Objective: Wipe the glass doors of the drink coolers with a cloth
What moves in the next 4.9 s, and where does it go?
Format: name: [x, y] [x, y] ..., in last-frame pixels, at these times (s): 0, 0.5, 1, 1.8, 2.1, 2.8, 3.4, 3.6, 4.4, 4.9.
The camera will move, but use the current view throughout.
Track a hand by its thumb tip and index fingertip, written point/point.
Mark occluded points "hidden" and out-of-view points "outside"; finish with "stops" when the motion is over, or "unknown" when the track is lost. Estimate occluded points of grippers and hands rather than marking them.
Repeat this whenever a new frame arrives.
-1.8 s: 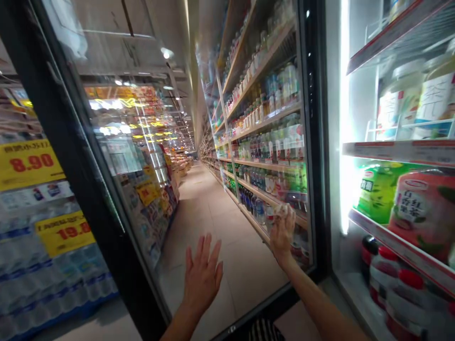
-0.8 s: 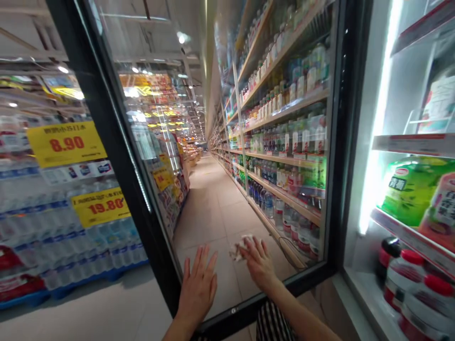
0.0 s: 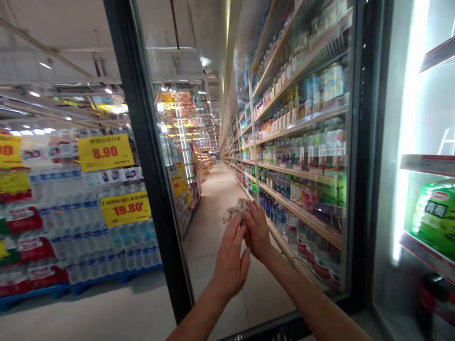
small off-white cloth: [237, 212] [258, 194] [258, 211] [251, 196] [248, 178] [208, 124] [232, 227] [215, 179] [230, 190] [252, 179]
left hand: [243, 250]/[245, 228] [265, 207]/[268, 195] [261, 219]/[272, 207] [247, 205]/[259, 197] [242, 184]/[256, 175] [216, 144]/[219, 126] [224, 233]/[238, 228] [216, 202]/[228, 190] [229, 211]/[242, 201] [252, 195]/[262, 182]
right hand: [249, 221]/[248, 208] [286, 196]/[296, 179] [284, 200]/[285, 185] [284, 200]/[285, 185] stops

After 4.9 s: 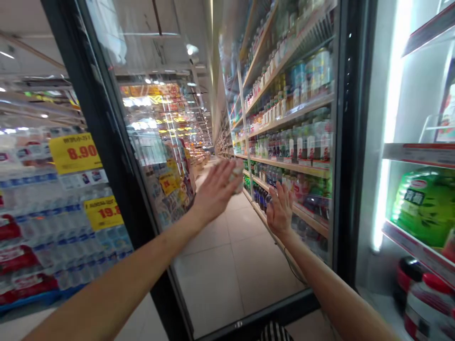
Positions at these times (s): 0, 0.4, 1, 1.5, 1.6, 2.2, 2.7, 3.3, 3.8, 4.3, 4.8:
small off-white cloth: [233, 175] [240, 171] [251, 200] [243, 153] [255, 162] [304, 191] [320, 171] [299, 131] [264, 137] [211, 90] [160, 94]
left hand: [234, 192]/[243, 178] [240, 190]/[248, 176] [248, 209]/[261, 197] [245, 176]/[252, 158] [254, 181]/[261, 165] [302, 198]/[311, 191] [321, 184]/[327, 175] [296, 141]/[304, 130] [260, 142]/[273, 129] [220, 111]/[222, 88] [174, 117]/[171, 93]
right hand: [269, 205]/[270, 189] [275, 212]/[275, 197] [275, 212]/[278, 196] [283, 200]/[287, 183] [290, 195]/[294, 179] [326, 197]/[330, 181] [343, 189]/[347, 172] [325, 170]/[329, 151] [286, 150]/[288, 131] [275, 148]/[275, 130] [274, 149]/[275, 130]

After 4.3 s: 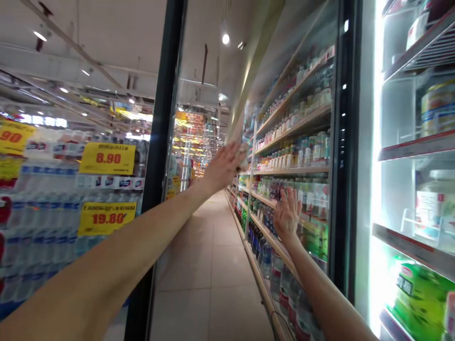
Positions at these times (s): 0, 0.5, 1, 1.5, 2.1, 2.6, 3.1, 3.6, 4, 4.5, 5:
small off-white cloth: [239, 156] [204, 153] [216, 197] [220, 210] [205, 236] [202, 260] [209, 236] [199, 212] [202, 216] [205, 232] [270, 225]
left hand: [242, 171]/[247, 156] [208, 169]/[212, 154] [208, 199]/[221, 190] [214, 218]/[228, 209] [195, 238]/[209, 226] [193, 260]/[209, 248] [201, 247]/[216, 234] [196, 233]/[207, 217] [199, 235]/[208, 220] [208, 244]/[206, 218] [194, 252]/[191, 230]
right hand: [279, 205]/[281, 190] [278, 205]/[281, 190] [277, 205]/[280, 191] [278, 205]/[280, 191] [278, 207]/[280, 193] [277, 208]/[280, 193] [276, 210]/[280, 195] [276, 211]/[280, 196] [276, 210]/[280, 195] [208, 246]/[201, 228] [259, 233]/[265, 219]

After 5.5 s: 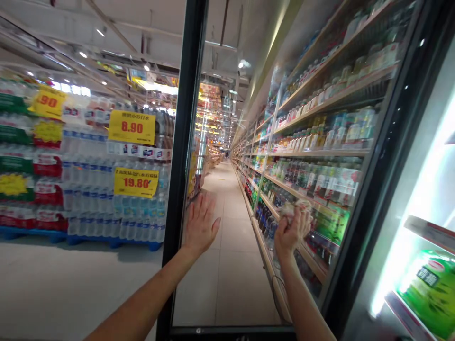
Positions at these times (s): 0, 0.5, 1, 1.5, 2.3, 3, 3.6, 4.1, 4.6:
small off-white cloth: [296, 211] [292, 213] [299, 210] [289, 192] [309, 183] [298, 178] [273, 172] [249, 165] [219, 171]
left hand: [216, 217]/[214, 197] [217, 217]/[214, 197] [217, 218]/[214, 198] [218, 219]/[216, 198] [219, 205]/[220, 184] [235, 192]/[236, 172] [233, 186]/[234, 164] [222, 179]/[223, 155] [196, 171]/[194, 147]
right hand: [282, 217]/[295, 207] [280, 221]/[289, 209] [290, 215]/[301, 203] [281, 201]/[287, 188] [296, 190]/[304, 177] [293, 189]/[297, 174] [273, 185]/[270, 171] [254, 174]/[250, 158] [225, 178]/[215, 164]

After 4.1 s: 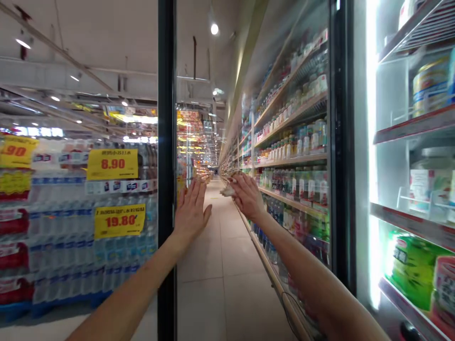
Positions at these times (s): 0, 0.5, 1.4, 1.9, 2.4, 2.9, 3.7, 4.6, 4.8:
small off-white cloth: [232, 187] [205, 197] [182, 243] [192, 274] [209, 271] [231, 253] [251, 255] [268, 250] [311, 246]
left hand: [210, 204]/[206, 183] [184, 202]/[179, 181] [163, 222]/[158, 199] [175, 255]/[175, 231] [191, 276]/[194, 254] [203, 273]/[206, 251] [221, 269]/[224, 248] [227, 263]/[226, 244] [227, 263]/[226, 244]
right hand: [238, 193]/[232, 180] [212, 202]/[201, 192] [188, 247]/[174, 242] [200, 272]/[187, 268] [215, 275]/[204, 267] [232, 262]/[226, 251] [254, 264]/[250, 251] [268, 260]/[267, 245] [302, 251]/[306, 238]

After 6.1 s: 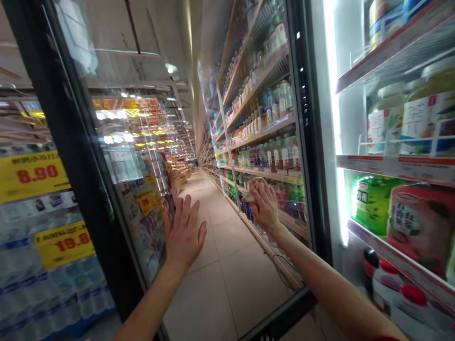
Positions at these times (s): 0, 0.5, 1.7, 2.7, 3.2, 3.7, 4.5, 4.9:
small off-white cloth: [254, 192] [237, 179] [243, 138] [192, 158] [146, 196] [176, 212] [220, 207] [225, 218]
left hand: [202, 222]/[199, 202] [198, 207]/[194, 186] unknown
right hand: [256, 200]/[252, 186] [241, 188]/[232, 178] [234, 151]/[230, 139] [189, 173]/[186, 150] [147, 213]/[136, 195] [182, 228]/[171, 214] [222, 219]/[217, 203] [229, 227]/[222, 213]

